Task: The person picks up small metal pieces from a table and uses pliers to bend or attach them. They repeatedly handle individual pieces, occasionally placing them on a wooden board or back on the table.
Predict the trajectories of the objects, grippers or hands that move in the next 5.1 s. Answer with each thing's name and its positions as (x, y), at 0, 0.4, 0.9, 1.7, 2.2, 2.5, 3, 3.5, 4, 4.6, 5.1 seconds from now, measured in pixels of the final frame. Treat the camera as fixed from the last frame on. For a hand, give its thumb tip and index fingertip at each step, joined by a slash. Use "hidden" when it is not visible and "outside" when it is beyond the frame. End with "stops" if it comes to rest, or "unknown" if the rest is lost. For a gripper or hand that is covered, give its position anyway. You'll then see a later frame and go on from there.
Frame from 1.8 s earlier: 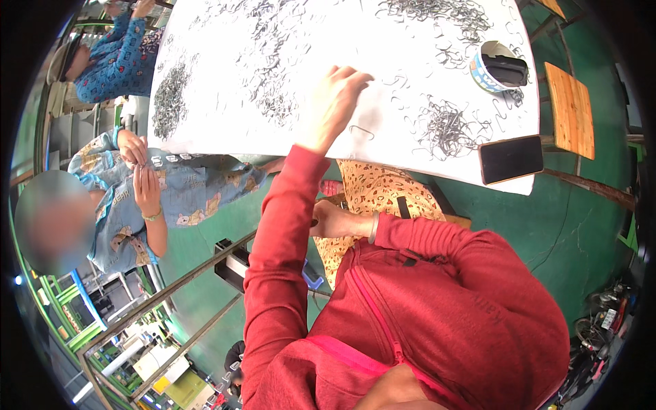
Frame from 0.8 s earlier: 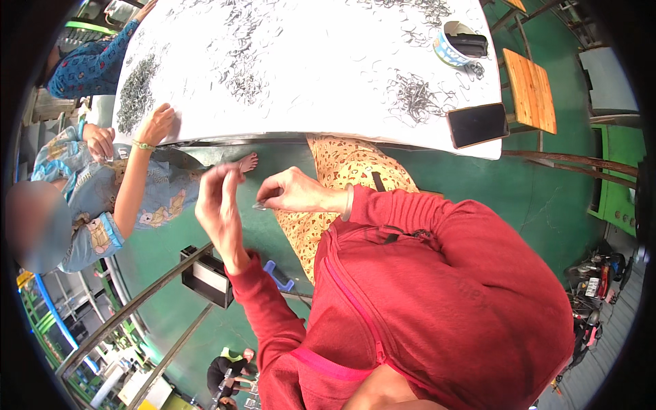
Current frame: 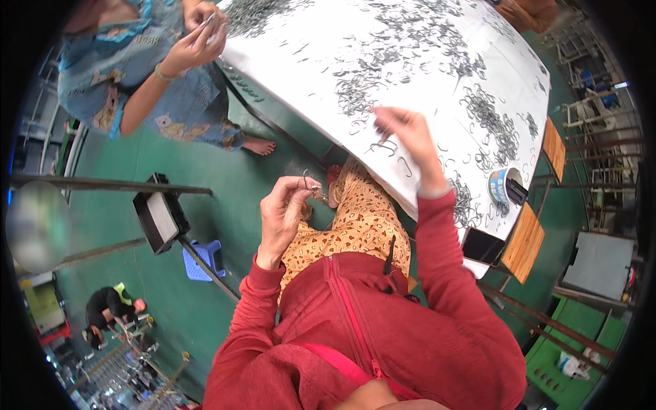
chain of silver buckles and wire hooks: (316, 191) (315, 192) (329, 173) (324, 186) (324, 171) (332, 159) (339, 173) (331, 169) (329, 167) (321, 179) (303, 179)
left hand: (306, 189)/(309, 185) (307, 184)/(308, 179) (320, 182)/(321, 176) (348, 109)/(352, 106) (370, 93)/(369, 87) (359, 87)/(358, 79) (344, 91)/(346, 95) (317, 125)/(322, 116) (325, 159)/(321, 152) (313, 168)/(313, 165) (306, 158)/(306, 152)
right hand: (376, 117)/(369, 114) (393, 73)/(400, 72) (344, 158)/(340, 143) (339, 191)/(335, 177) (352, 135)/(351, 120) (359, 138)/(359, 121) (354, 159)/(353, 148) (346, 163)/(345, 150) (344, 159)/(344, 147) (407, 70)/(414, 73) (356, 115)/(353, 102)

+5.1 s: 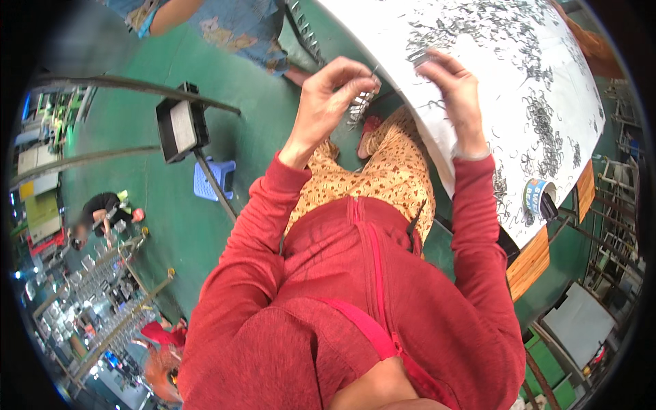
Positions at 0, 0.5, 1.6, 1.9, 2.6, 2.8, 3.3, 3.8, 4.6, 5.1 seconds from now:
chain of silver buckles and wire hooks: (360, 105) (377, 113) (368, 122) (399, 97) (373, 101) (366, 110) (353, 67) (355, 72) (360, 133) (367, 115)
silver metal buckle: (419, 58) (384, 91) hidden hidden hidden hidden hidden hidden hidden hidden
left hand: (370, 84)/(371, 79) (370, 115)/(367, 109) (420, 38)/(420, 36) (400, 83)/(394, 75) (368, 89)/(370, 84) (366, 93)/(368, 89) (343, 52)/(341, 46) (345, 59)/(344, 53) (432, 52)/(436, 51) (443, 41)/(446, 34)
right hand: (428, 65)/(426, 53) (395, 101)/(396, 89) (406, 99)/(408, 82) (417, 82)/(414, 70) (488, 63)/(483, 56) (486, 42)/(482, 50) (479, 46)/(482, 42) (373, 49)/(370, 33) (371, 136)/(369, 122) (379, 111)/(378, 98)

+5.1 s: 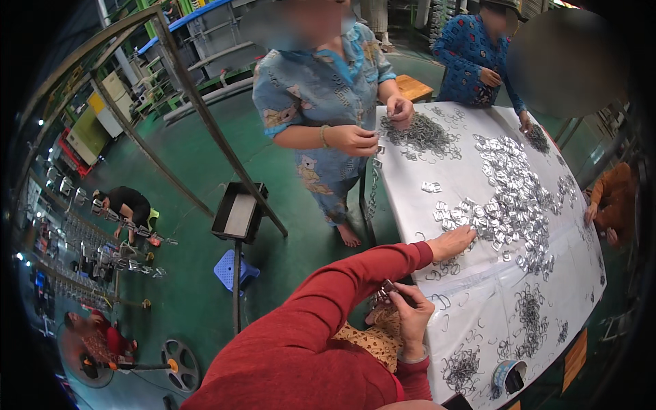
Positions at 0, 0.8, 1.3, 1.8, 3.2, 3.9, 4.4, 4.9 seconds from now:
chain of silver buckles and wire hooks: (383, 293) (388, 239) (212, 297) (113, 323) (85, 259) (104, 279) (117, 290) hidden
left hand: (463, 244)/(467, 238) (383, 243)/(379, 237) (165, 205)/(169, 202) (39, 250)/(38, 244) unknown
right hand: (392, 294)/(395, 285) (394, 240)/(394, 233) (381, 181)/(373, 174) (397, 236)/(394, 236) (409, 235)/(404, 235) (416, 223)/(412, 222) (413, 222)/(410, 223) (397, 273)/(389, 267)

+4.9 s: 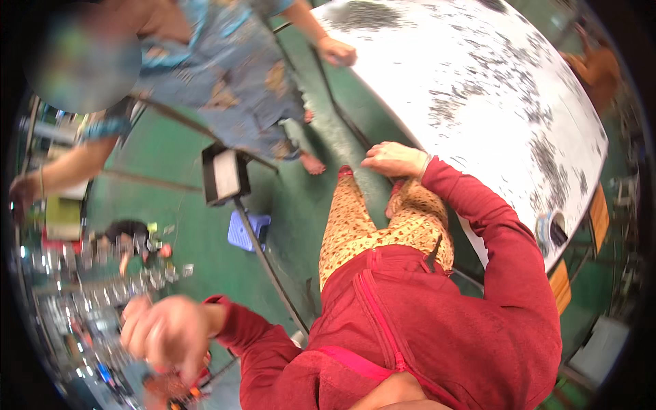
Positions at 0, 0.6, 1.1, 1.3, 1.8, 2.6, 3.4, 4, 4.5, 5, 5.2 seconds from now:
short chain of silver buckles and wire hooks: hidden hidden hidden hidden (428, 151) (380, 172) (409, 174) (404, 184) (399, 184) (413, 182) (401, 187)
left hand: (187, 379)/(149, 324) (439, 111)/(439, 109) (429, 102)/(431, 99) (412, 114)/(410, 113) (409, 155)/(410, 150) (374, 170)/(375, 168) (401, 184)/(401, 176) (427, 121)/(426, 119) (419, 111)/(420, 108) (402, 177)/(403, 170) (393, 178)/(398, 173)
right hand: (384, 166)/(373, 163) (438, 207)/(435, 193) (497, 135)/(499, 131) (492, 108)/(497, 111) (440, 154)/(441, 144) (454, 104)/(455, 93) (419, 174)/(421, 160) (414, 191)/(416, 179) (413, 189)/(414, 179) (418, 182)/(423, 171) (411, 186)/(409, 175)

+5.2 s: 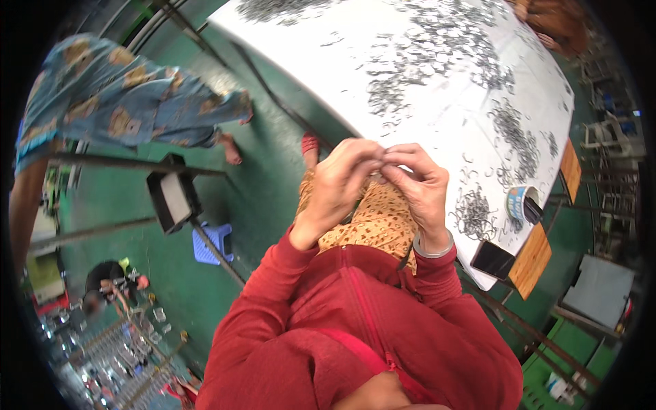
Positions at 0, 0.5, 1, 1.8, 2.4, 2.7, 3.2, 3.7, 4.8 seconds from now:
short chain of silver buckles and wire hooks: (379, 171) (360, 174) (368, 167) (370, 172) (369, 184) (362, 187) (380, 166) (365, 175) (361, 185)
left hand: (369, 161)/(375, 155) (350, 173)/(357, 169) (361, 170)/(361, 162) (365, 91)/(361, 90) (365, 67)/(363, 68) (369, 78)/(368, 80) (371, 169)/(372, 158) (361, 169)/(361, 162) (352, 180)/(352, 174)
right hand: (390, 168)/(387, 155) (427, 83)/(424, 72) (391, 147)/(391, 127) (381, 180)/(378, 166) (381, 191)/(378, 176) (376, 193)/(372, 176) (387, 171)/(390, 157) (401, 154)/(400, 138) (435, 112)/(437, 99)

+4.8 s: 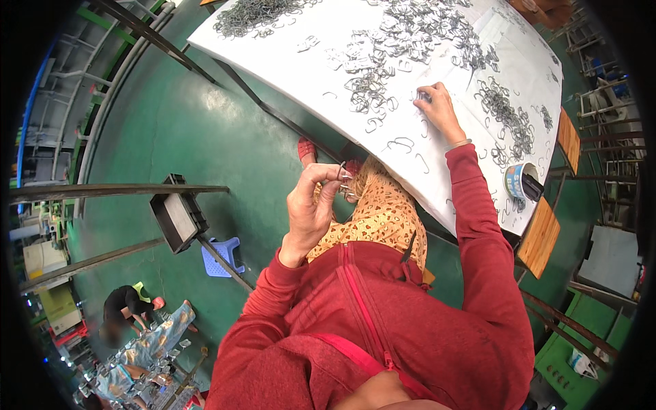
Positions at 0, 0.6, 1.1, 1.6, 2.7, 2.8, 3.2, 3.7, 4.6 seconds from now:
short chain of silver buckles and wire hooks: (346, 184) (357, 180) (348, 165) (354, 174) (360, 166) (357, 160) (350, 170) (363, 159) (355, 172)
silver metal buckle: (423, 97) (363, 159) (350, 160) (355, 173) hidden hidden hidden hidden hidden
left hand: (337, 181)/(337, 176) (351, 181)/(351, 173) (342, 179)/(339, 169) (370, 92)/(373, 90) (356, 160)/(354, 154) (351, 161)/(350, 156) (344, 172)/(342, 167) (353, 167)/(352, 160) (371, 81)/(371, 82)
right hand: (418, 101)/(419, 87) (372, 166)/(369, 151) (363, 165)/(358, 154) (366, 177)/(361, 167) (374, 161)/(371, 148) (391, 122)/(386, 109) (410, 65)/(406, 56) (373, 156)/(369, 141) (367, 176)/(361, 161)

